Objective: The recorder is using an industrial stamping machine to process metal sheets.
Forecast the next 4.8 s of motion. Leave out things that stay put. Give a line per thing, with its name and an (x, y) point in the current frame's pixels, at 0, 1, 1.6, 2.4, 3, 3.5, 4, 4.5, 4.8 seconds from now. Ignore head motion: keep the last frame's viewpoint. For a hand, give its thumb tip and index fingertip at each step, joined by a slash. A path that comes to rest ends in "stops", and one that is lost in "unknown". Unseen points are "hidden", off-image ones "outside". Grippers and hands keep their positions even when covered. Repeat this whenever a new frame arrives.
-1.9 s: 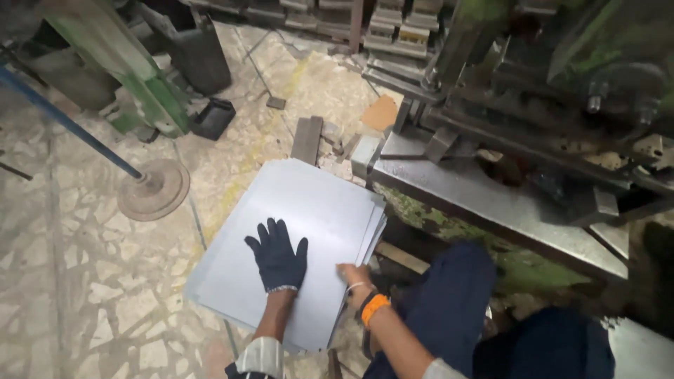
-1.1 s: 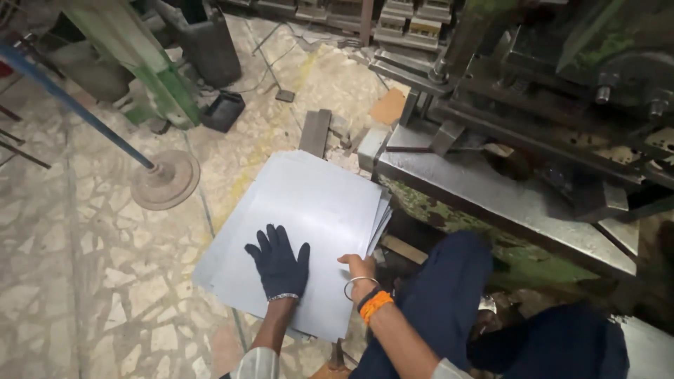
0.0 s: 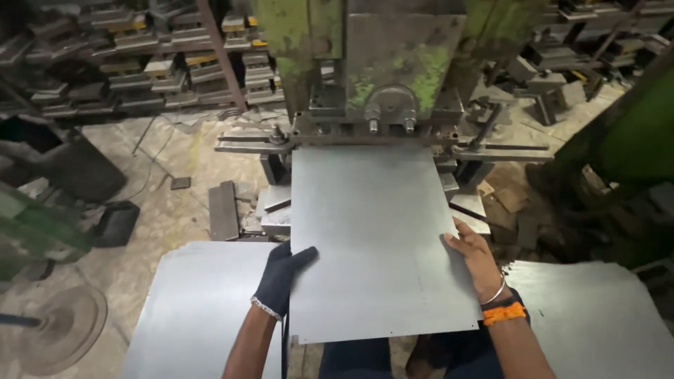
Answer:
grey metal sheet: (377, 240) (378, 195) (376, 201) (370, 298) (361, 298) stops
grey metal sheet: (205, 316) (205, 316) (205, 316) (205, 316) (205, 316) (219, 352) (269, 320) (371, 242) (372, 212)
left hand: (310, 256)/(313, 247) (322, 178)/(314, 184) (323, 181)/(312, 184) (312, 293)/(300, 282) (190, 270)/(185, 265) (206, 334)/(177, 318) (201, 311)/(189, 313) (321, 232)/(310, 228) (322, 190)/(311, 188)
right hand: (446, 241)/(442, 221) (433, 179)/(435, 173) (432, 180)/(433, 175) (431, 298)/(431, 284) (272, 285)/(274, 269) (247, 344)/(259, 344) (319, 289)/(320, 277) (435, 232)/(436, 217) (431, 191)/(433, 183)

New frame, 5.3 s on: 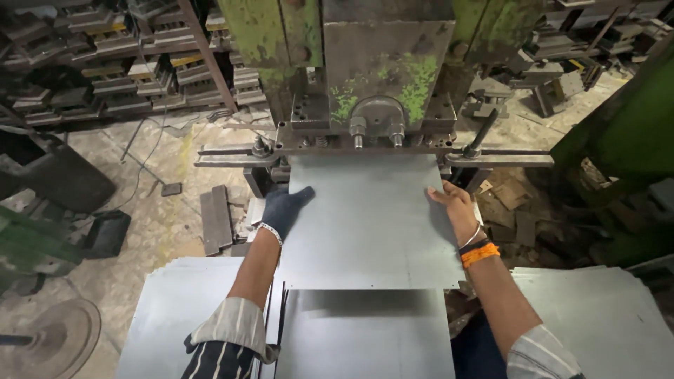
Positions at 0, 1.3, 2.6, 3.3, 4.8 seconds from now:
grey metal sheet: (369, 219) outside stops
grey metal sheet: (184, 318) (184, 318) (266, 304) (381, 233) (377, 236)
left hand: (315, 194)/(304, 193) (270, 279)/(258, 261) (192, 326)/(179, 323) (321, 237)/(310, 230) (322, 227)/(305, 215)
right hand: (423, 191)/(428, 184) (408, 289)/(409, 268) (331, 287)/(335, 276) (447, 225)/(451, 217) (445, 225)/(450, 203)

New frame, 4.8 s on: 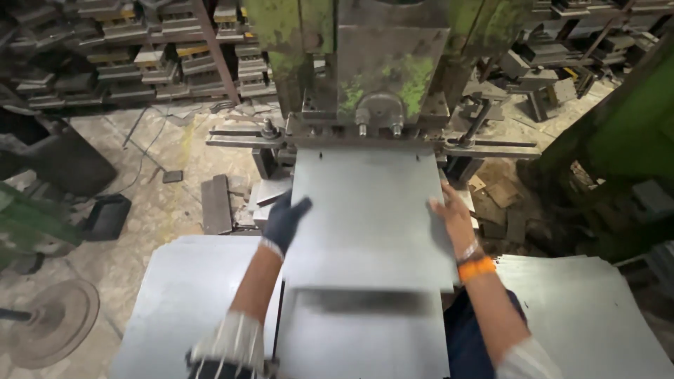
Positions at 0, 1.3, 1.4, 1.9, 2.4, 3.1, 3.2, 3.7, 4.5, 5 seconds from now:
grey metal sheet: (369, 218) (386, 279) (386, 279) (386, 279) (386, 279) (386, 279) (386, 279) (386, 279) hidden hidden
grey metal sheet: (190, 303) (199, 336) (191, 337) (232, 302) (362, 239) (365, 203) (365, 203) (361, 207) (363, 293) (360, 334)
left hand: (316, 200)/(301, 189) (187, 327)/(155, 326) (180, 323)/(152, 322) (169, 316)/(167, 319) (311, 236)/(295, 229) (314, 184)/(304, 185) (312, 184)/(302, 186) (307, 186)/(298, 185) (293, 291)/(285, 268) (150, 283)/(136, 267)
right hand: (431, 203)/(437, 183) (248, 336)/(261, 335) (238, 338)/(255, 333) (281, 272)/(285, 266) (416, 235)/(420, 223) (419, 181)/(424, 174) (418, 182)/(424, 176) (414, 183)/(419, 181) (423, 289)/(429, 261) (258, 311)/(257, 295)

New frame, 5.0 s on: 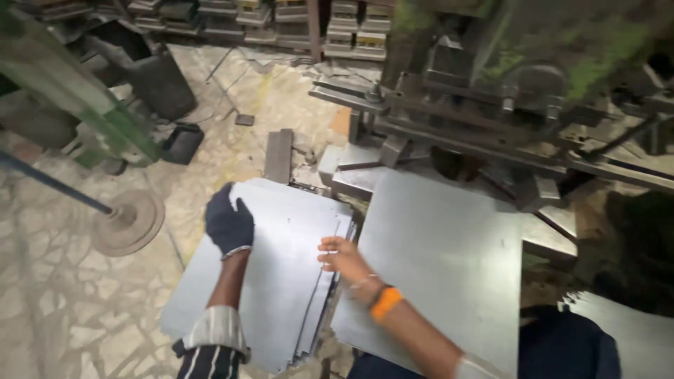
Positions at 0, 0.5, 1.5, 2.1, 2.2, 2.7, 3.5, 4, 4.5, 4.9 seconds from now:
grey metal sheet: (263, 274) (253, 267) (343, 242) (462, 202) (464, 197) (464, 185) (460, 186) (457, 186) (436, 266) (422, 267)
left hand: (239, 205)/(231, 187) (252, 261)/(219, 252) (257, 247)/(258, 240) (393, 189)/(385, 182) (404, 175)/(393, 170) (402, 153)/(387, 154) (404, 150)/(390, 158) (409, 147)/(396, 147) (375, 243)/(371, 228) (304, 211)/(301, 197)
right hand: (329, 257)/(329, 243) (292, 298)/(305, 301) (409, 255)/(418, 240) (534, 217)/(537, 208) (539, 202)/(539, 193) (532, 189)/(538, 183) (524, 171)/(531, 180) (525, 173)/(528, 168) (504, 282)/(515, 256) (443, 256)/(447, 238)

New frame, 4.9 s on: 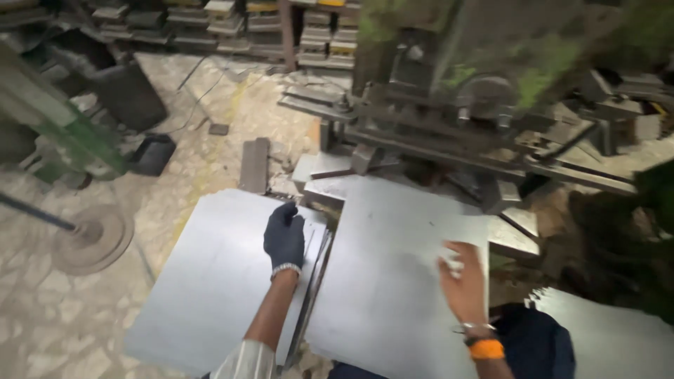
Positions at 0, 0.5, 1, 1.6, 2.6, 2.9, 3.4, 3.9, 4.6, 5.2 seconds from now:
grey metal sheet: (226, 284) (240, 275) (235, 274) (280, 266) (454, 178) (450, 182) (441, 189) (439, 215) (406, 275) (406, 275)
grey metal sheet: hidden hidden hidden (236, 231) (236, 231) (236, 231) (236, 231) (236, 231) (236, 231) (233, 281)
left hand: (297, 220)/(294, 206) (234, 256)/(207, 245) (237, 259)/(206, 247) (228, 248)/(215, 243) (395, 157)/(379, 158) (391, 156)/(376, 157) (388, 157)/(373, 161) (384, 193)/(368, 178) (278, 224)/(276, 208) (202, 266)/(170, 260)
right hand: (438, 265)/(442, 247) (298, 275)/(307, 281) (278, 283)/(296, 286) (340, 248)/(337, 243) (504, 173)/(509, 167) (508, 174)/(513, 170) (498, 178)/(502, 173) (504, 222)/(515, 202) (402, 268)/(398, 249) (284, 288)/(286, 288)

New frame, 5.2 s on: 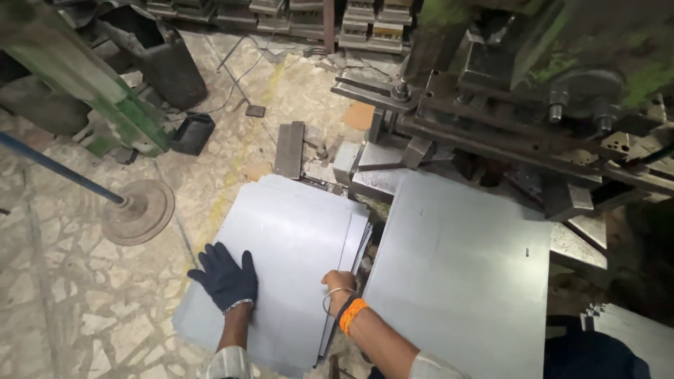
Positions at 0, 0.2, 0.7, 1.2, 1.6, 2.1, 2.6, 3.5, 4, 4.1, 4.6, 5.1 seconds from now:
grey metal sheet: (276, 272) (273, 273) (271, 273) (448, 261) (494, 231) (503, 193) (505, 196) (486, 197) (471, 275) (464, 282) (463, 293) (463, 293)
grey metal sheet: hidden hidden (272, 228) (272, 228) (272, 228) (272, 228) (272, 228) (272, 228) (272, 228) (272, 228) (272, 228) (272, 281)
left hand: (248, 255)/(217, 248) (251, 254)/(222, 244) (253, 247)/(234, 241) (376, 255)/(374, 245) (444, 195)/(426, 185) (448, 159)/(432, 152) (447, 151)/(432, 148) (437, 151)/(417, 146) (409, 249)/(395, 224) (401, 255)/(390, 231) (279, 209)/(276, 196) (243, 267)/(215, 257)
right hand: (327, 282)/(328, 281) (328, 278)/(332, 278) (315, 270)/(318, 268) (539, 273)/(537, 253) (587, 227)/(584, 215) (590, 189)/(593, 180) (588, 181)/(595, 175) (563, 184)/(565, 182) (547, 288)/(557, 262) (538, 295)/(546, 271) (352, 265)/(350, 250) (318, 292)/(323, 290)

